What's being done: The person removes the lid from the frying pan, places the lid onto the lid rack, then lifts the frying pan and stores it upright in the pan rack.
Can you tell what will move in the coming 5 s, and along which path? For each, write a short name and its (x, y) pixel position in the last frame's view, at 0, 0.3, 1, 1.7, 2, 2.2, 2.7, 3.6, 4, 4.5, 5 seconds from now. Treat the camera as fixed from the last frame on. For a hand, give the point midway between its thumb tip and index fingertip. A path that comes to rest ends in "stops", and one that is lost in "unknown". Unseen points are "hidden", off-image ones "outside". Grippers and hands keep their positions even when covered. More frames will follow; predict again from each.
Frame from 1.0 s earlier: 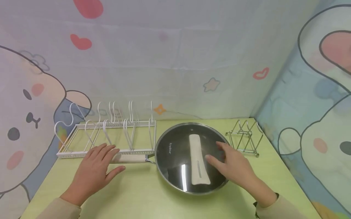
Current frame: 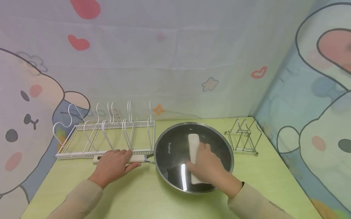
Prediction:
right hand: (192, 152) (193, 152) (195, 153) (197, 153) (197, 152) (198, 151) (200, 148) (200, 144) (195, 146) stops

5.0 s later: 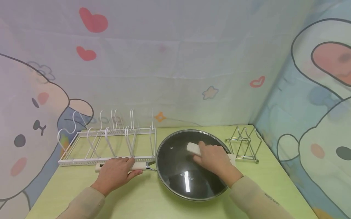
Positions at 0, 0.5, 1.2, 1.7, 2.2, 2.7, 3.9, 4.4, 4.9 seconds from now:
glass lid with cream handle: (195, 162) (195, 162) (191, 163) (192, 160) (194, 156) hidden (202, 151) (204, 151) (211, 145)
left hand: (137, 166) (137, 167) (137, 166) (137, 166) (137, 166) (137, 166) (137, 166) (140, 164) (155, 164)

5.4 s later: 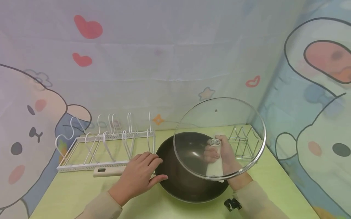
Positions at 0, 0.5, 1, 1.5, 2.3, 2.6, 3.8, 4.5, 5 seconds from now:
glass lid with cream handle: (219, 139) (235, 134) (251, 130) (265, 129) (282, 127) (286, 127) (296, 124) (293, 120) (283, 117)
left hand: (164, 165) (174, 162) (184, 159) (192, 158) (206, 156) (212, 156) (220, 155) (223, 156) (229, 144)
right hand: (210, 137) (222, 131) (235, 128) (247, 127) (260, 126) (263, 126) (275, 127) (273, 123) (269, 122)

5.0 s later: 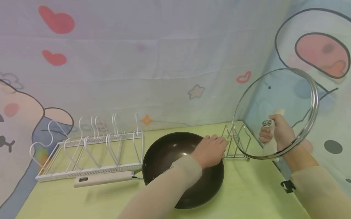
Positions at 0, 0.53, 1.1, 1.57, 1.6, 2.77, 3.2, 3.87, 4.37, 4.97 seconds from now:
glass lid with cream handle: (275, 115) (264, 115) (251, 116) (245, 119) (244, 119) (242, 127) stops
left hand: (221, 144) (226, 137) (227, 138) (228, 141) (228, 141) (228, 142) (228, 142) (228, 142) (228, 143) (219, 152)
right hand: (261, 120) (254, 120) (245, 118) (240, 122) (240, 122) (238, 129) (236, 129) (247, 133) (249, 132) (265, 121)

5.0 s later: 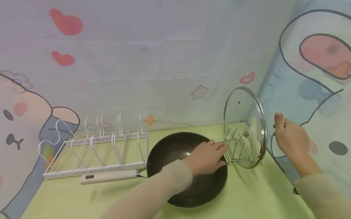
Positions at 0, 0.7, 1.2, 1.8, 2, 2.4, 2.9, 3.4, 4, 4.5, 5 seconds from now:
black frying pan with cream handle: (184, 170) (184, 170) (184, 170) (184, 170) (184, 170) (184, 170) (184, 170) (184, 170) (185, 158) (185, 149) (183, 147)
left hand: (222, 152) (180, 164) (154, 173) (134, 169) (124, 168) (114, 171) (113, 172) (113, 173) (118, 176) (127, 180) (137, 192)
right hand: (269, 122) (265, 116) (228, 144) (211, 174) (204, 183) (190, 200) (185, 203) (185, 201) (194, 184) (204, 171) (205, 161)

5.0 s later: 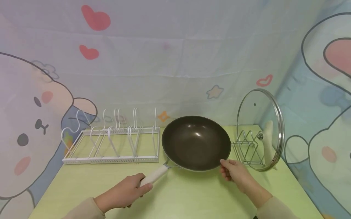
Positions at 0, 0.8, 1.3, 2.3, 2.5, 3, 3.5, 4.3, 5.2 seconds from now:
left hand: (150, 183) (173, 201) (193, 208) (202, 181) (202, 175) (201, 171) (201, 170) (199, 171) (197, 174)
right hand: (216, 160) (219, 149) (219, 144) (217, 146) (216, 152) (208, 187) (194, 200) (191, 193) (194, 194)

